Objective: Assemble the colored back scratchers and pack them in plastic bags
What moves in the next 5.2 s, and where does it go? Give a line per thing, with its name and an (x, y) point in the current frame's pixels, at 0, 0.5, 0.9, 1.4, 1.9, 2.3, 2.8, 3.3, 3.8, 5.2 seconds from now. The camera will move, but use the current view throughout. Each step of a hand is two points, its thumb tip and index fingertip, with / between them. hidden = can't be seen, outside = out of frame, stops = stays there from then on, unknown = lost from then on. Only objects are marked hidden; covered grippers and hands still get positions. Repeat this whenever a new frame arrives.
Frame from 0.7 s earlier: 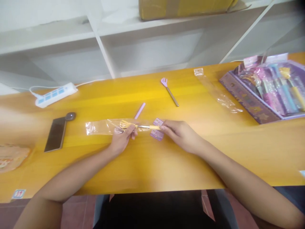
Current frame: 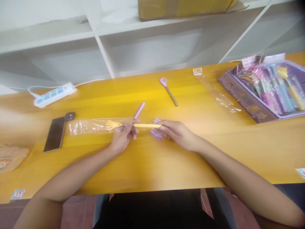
yellow back scratcher: (133, 125) (126, 130) (129, 128) (133, 120) (134, 114) (134, 116) (136, 121) (137, 121) (136, 124) (149, 130)
clear plastic bag: (105, 126) (109, 126) (118, 116) (129, 113) (133, 114) (132, 113) (132, 115) (133, 115) (132, 117) (147, 122)
left hand: (131, 122)/(138, 125) (141, 134)/(142, 144) (147, 141)/(147, 149) (150, 142)/(148, 150) (147, 139)/(145, 148) (147, 139)/(149, 133) (148, 143)/(150, 142) (152, 149)/(151, 145) (151, 148)/(152, 147) (149, 156)/(147, 158)
right hand: (160, 127)/(160, 133) (155, 139)/(156, 141) (151, 150)/(153, 144) (150, 145)/(151, 142) (159, 140)/(154, 137) (152, 146)/(153, 147) (152, 147)/(151, 147) (152, 145)/(153, 145) (149, 148)/(156, 148) (152, 154)/(159, 160)

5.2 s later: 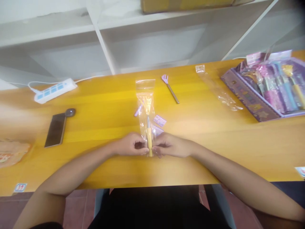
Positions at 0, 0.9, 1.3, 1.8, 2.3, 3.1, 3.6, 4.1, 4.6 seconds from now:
yellow back scratcher: (149, 127) (151, 156) (151, 157) (150, 157) (149, 160) (144, 158) (146, 163) (149, 167) (149, 167)
clear plastic bag: (148, 119) (152, 158) (152, 159) (151, 158) (150, 162) (147, 163) (149, 165) (151, 169) (151, 169)
small purple label card: (157, 132) (157, 132) (157, 132) (157, 132) (157, 132) (157, 132) (156, 130) (156, 125) (149, 133)
left hand: (149, 152)/(146, 155) (134, 122)/(130, 114) (135, 125)/(132, 117) (136, 121)/(136, 116) (132, 116)/(131, 119) (130, 116)/(132, 118) (137, 123)/(140, 117) (138, 128)/(147, 118) (141, 127)/(148, 119)
right hand: (152, 150)/(158, 157) (150, 168)/(156, 164) (151, 168)/(157, 165) (150, 170)/(156, 166) (152, 176)/(159, 169) (145, 161)/(153, 163) (157, 134)/(157, 128) (158, 126)/(164, 128) (156, 136)/(150, 133)

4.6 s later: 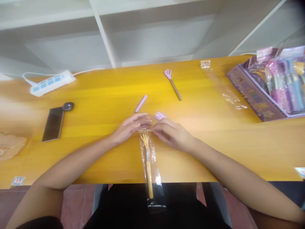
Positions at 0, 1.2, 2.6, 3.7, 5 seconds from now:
yellow back scratcher: (148, 164) (149, 164) (151, 171) (151, 172) (149, 173)
small purple label card: (151, 130) (157, 116) (150, 126) (150, 130) (147, 130)
left hand: (142, 124)/(148, 115) (140, 126)/(151, 116) (136, 124)/(153, 118) (139, 128)/(149, 128) (149, 134)/(151, 128)
right hand: (156, 133)/(151, 130) (161, 119)/(159, 118) (157, 125)/(150, 123) (156, 125)/(155, 124) (154, 135)/(150, 136)

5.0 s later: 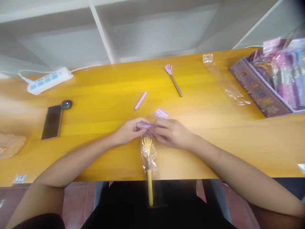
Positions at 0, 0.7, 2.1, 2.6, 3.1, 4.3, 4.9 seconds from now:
yellow back scratcher: (149, 171) (149, 170) (172, 117) (257, 91) outside outside outside
clear plastic bag: (151, 167) (151, 167) (178, 107) (258, 83) outside outside outside
small purple label card: (147, 128) (147, 128) (205, 61) (262, 40) (296, 28) hidden hidden
purple handle sleeve: (141, 101) (141, 101) (141, 101) (141, 101) (141, 101) (154, 114) (186, 157)
left hand: (149, 131)/(150, 126) (148, 134)/(151, 127) (131, 112)/(143, 110) (133, 115)/(146, 116) (134, 116)/(148, 117) (136, 118)/(139, 120) (144, 134)/(152, 127)
right hand: (154, 133)/(149, 133) (157, 130)/(152, 133) (175, 110)/(170, 115) unknown

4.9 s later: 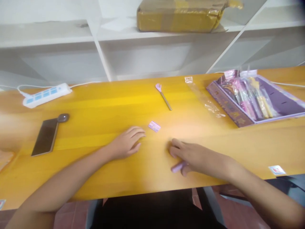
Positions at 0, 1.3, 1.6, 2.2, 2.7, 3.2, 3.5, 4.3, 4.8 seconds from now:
purple handle sleeve: (179, 167) (135, 135) (136, 134) (137, 137) (135, 137) (135, 139) (135, 139) (130, 131) (131, 124)
purple claw with metal rod: (163, 97) (166, 98) (162, 109) (165, 121) (166, 122) (167, 124) (166, 126) (160, 120) (161, 121)
left hand: (140, 145)/(148, 138) (138, 129)/(141, 138) (139, 133)/(144, 131) (140, 136)/(146, 129) (141, 137)/(144, 133) (141, 140)/(143, 136) (142, 141)/(143, 137) (135, 131)/(135, 127) (126, 121)/(126, 122)
right hand: (176, 168)/(178, 160) (164, 101)/(167, 102) (158, 106)/(160, 113) (166, 115)/(161, 121) (165, 119)/(158, 125) (164, 122)/(154, 129) (162, 124)/(152, 132) (175, 106)/(175, 112) (171, 109)/(176, 118)

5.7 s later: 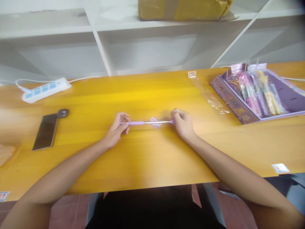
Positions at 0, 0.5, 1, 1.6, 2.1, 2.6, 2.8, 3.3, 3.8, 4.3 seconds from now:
purple handle sleeve: (132, 123) (135, 126) (137, 128) (139, 133) (139, 133) (134, 128) (133, 127) (133, 127) (133, 128) (134, 129)
purple claw with metal rod: (160, 122) (159, 126) (158, 128) (158, 131) (157, 128) (154, 126) (152, 127) (152, 129) stops
left hand: (128, 122)/(128, 118) (131, 127)/(133, 120) (133, 130)/(136, 123) (137, 135)/(143, 128) (140, 136)/(143, 129) (137, 129)/(134, 124) (136, 127)/(131, 124) (137, 127)/(132, 123) (136, 128)/(131, 125) (137, 130)/(133, 128)
right hand: (171, 112)/(176, 121) (168, 116)/(173, 125) (166, 119)/(171, 127) (164, 118)/(170, 128) (163, 113)/(168, 120) (160, 116)/(163, 123) (158, 118)/(162, 125) (157, 120)/(160, 127) stops

